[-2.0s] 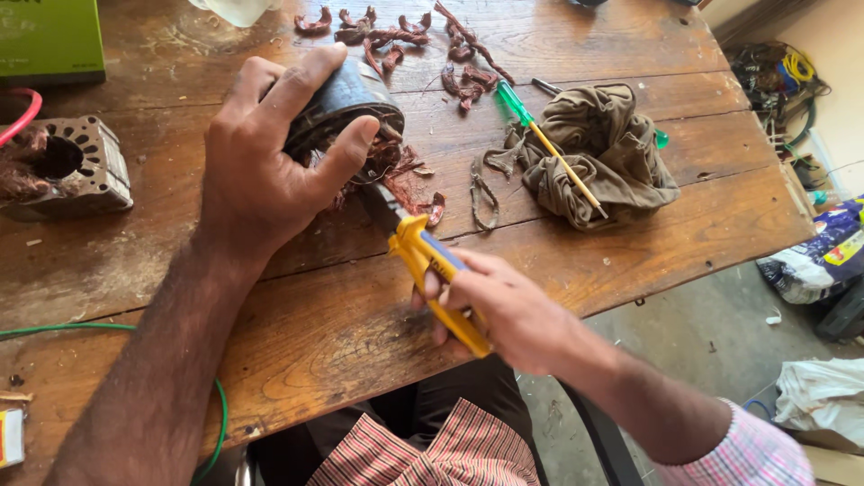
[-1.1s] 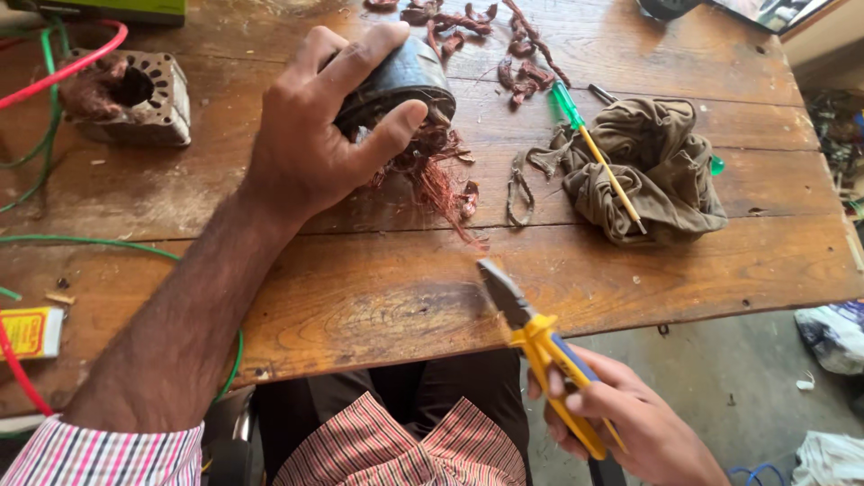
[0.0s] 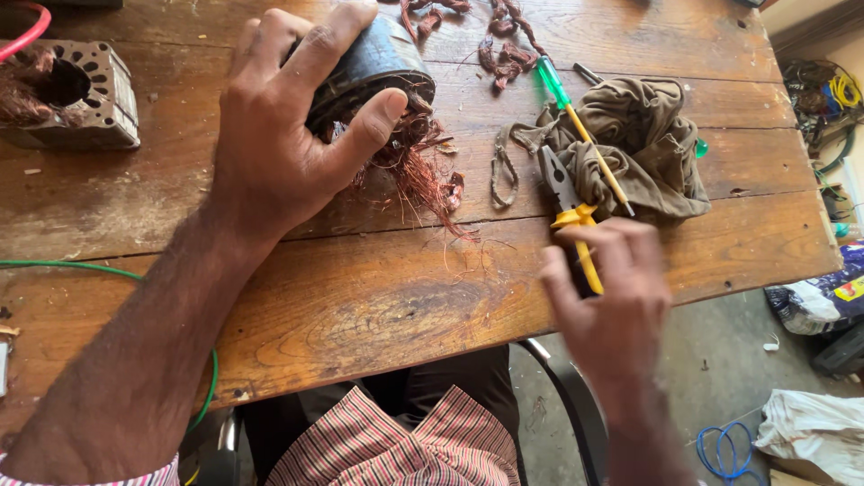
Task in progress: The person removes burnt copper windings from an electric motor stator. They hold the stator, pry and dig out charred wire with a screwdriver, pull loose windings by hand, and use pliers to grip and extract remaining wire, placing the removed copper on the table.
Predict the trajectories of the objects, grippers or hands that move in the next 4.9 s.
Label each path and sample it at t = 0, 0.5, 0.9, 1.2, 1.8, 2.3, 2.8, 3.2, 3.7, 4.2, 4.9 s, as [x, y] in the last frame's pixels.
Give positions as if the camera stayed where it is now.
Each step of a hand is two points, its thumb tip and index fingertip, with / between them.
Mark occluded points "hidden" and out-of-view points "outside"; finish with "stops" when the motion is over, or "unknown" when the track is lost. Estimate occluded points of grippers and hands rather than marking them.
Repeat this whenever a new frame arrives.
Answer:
yellow and blue handled pliers: [575, 223] [597, 214] stops
left hand: [392, 107]/[357, 22] [390, 166]/[356, 64] [521, 206]/[524, 197] [502, 239]/[495, 213] [502, 229]/[493, 214] [485, 238]/[483, 204] [541, 150]/[531, 130] [542, 116]/[538, 90] [551, 122]/[533, 61] [539, 132]/[533, 77] [535, 173]/[559, 136]
right hand: [544, 253]/[568, 232] [473, 270]/[482, 266] [552, 179]/[550, 184] [570, 47]/[572, 59] [567, 54]/[569, 65] [568, 58]/[571, 67] [554, 92]/[558, 93] [543, 117]/[544, 115] [540, 126]/[552, 105] [596, 93]/[617, 27] [546, 153]/[542, 177]

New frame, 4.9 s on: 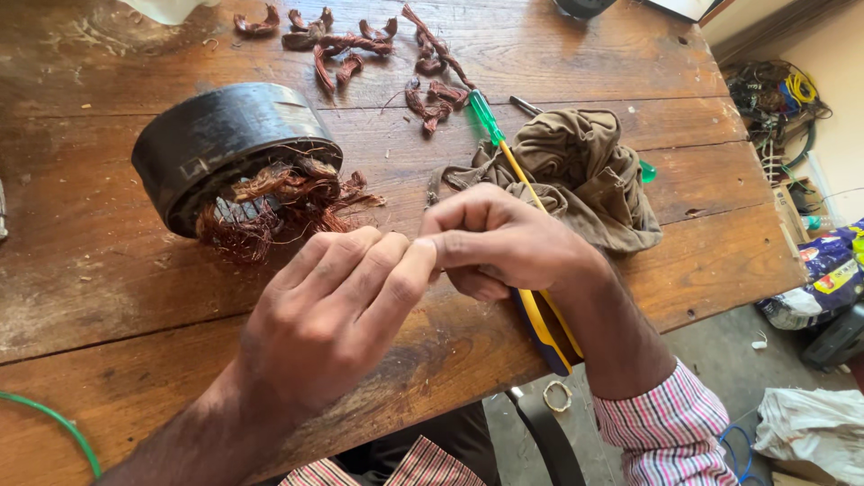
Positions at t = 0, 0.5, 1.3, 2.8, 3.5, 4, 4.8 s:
left hand: [405, 277]/[416, 242] [391, 240]/[395, 223] [381, 237]/[376, 208] [370, 238]/[380, 202] [378, 249]/[392, 214] [352, 242]/[365, 195] [358, 229]/[374, 192]
right hand: [425, 245]/[427, 268] [410, 238]/[400, 233] [408, 236]/[396, 205] [441, 191]/[397, 212] [444, 232]/[416, 226] [424, 224]/[416, 204] [473, 147]/[462, 136]

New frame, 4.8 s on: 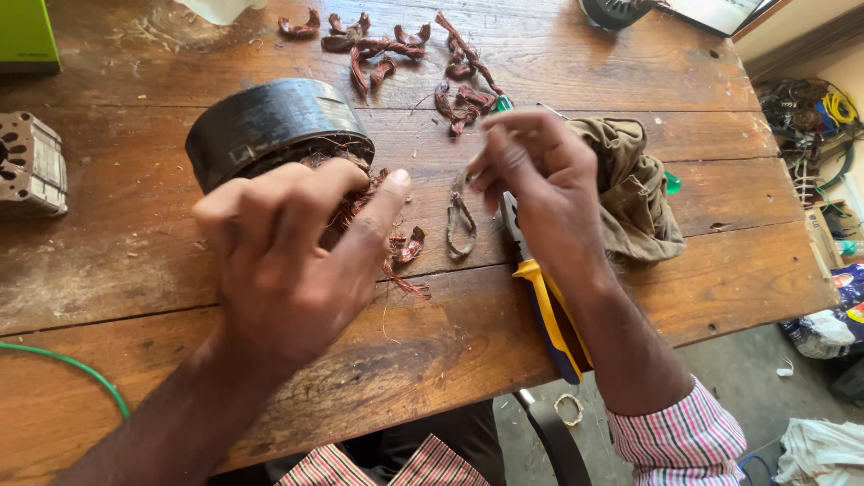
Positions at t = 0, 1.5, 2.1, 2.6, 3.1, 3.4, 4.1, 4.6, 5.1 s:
black motor stator with burnt copper windings: [281, 143] [272, 189] [280, 187] [315, 188] [311, 128] [333, 107] [341, 229] [337, 221] [329, 225]
left hand: [381, 213]/[398, 177] [237, 198]/[185, 146] [240, 183]/[200, 142] [297, 186]/[263, 143] [321, 131]/[298, 47] [334, 105]/[310, 25] [292, 215]/[287, 205] [285, 191]/[276, 190] [276, 196]/[269, 197]

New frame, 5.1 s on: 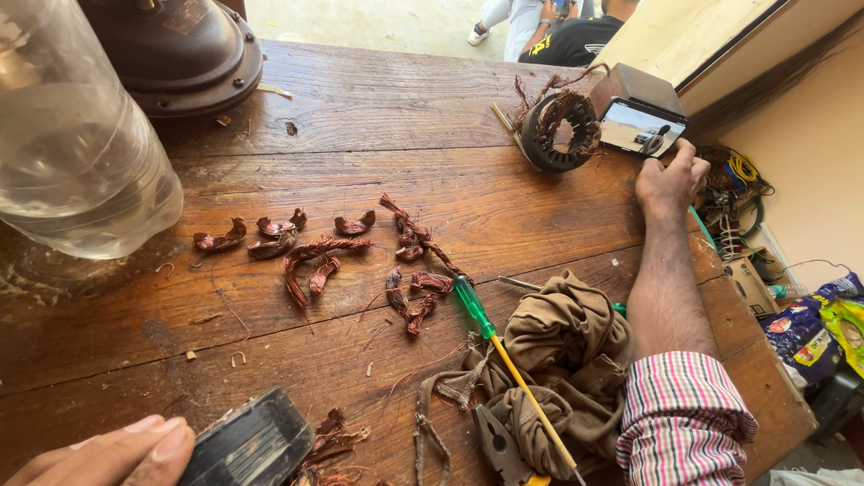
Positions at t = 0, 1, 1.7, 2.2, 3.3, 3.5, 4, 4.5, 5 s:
black motor stator with burnt copper windings: [250, 446] [242, 448] [229, 451] [229, 454] [230, 453] [230, 453] [231, 451] outside outside
left hand: [173, 442]/[168, 431] [187, 457]/[209, 443] [150, 445]/[148, 443] [150, 453]/[142, 450] [151, 449]/[143, 449] [150, 452]/[140, 451] [153, 469]/[155, 439] outside outside
right hand: [652, 153]/[688, 124] [651, 144]/[685, 123] [659, 164]/[655, 148] [663, 157]/[658, 147] [660, 162]/[655, 141] [659, 161]/[653, 140] [681, 151]/[674, 139] [558, 143]/[548, 135] outside

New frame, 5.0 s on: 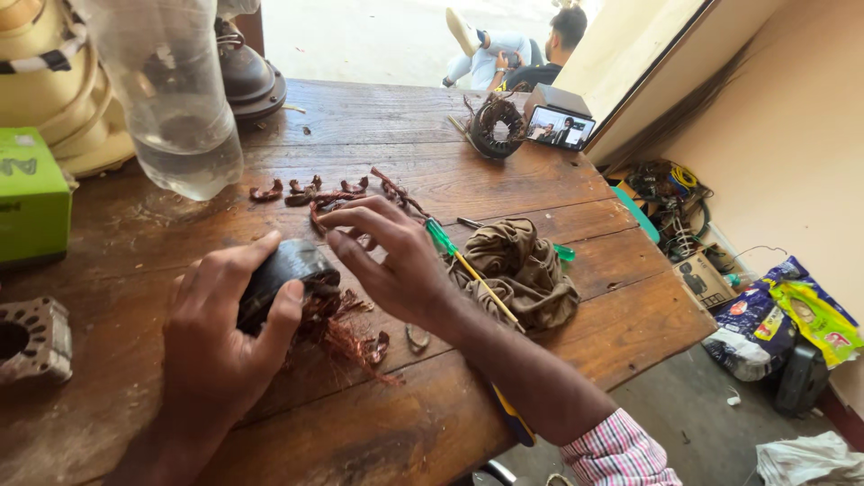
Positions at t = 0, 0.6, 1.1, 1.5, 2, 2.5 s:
left hand: [292, 287]/[270, 237] [268, 271]/[273, 269] [272, 272]/[273, 276] [275, 271]/[273, 273] [269, 267]/[257, 270] unknown
right hand: [333, 245]/[325, 223] [304, 324]/[304, 254] [325, 311]/[316, 241] [324, 307]/[317, 239] [468, 142]/[476, 111] [572, 121]/[587, 91]

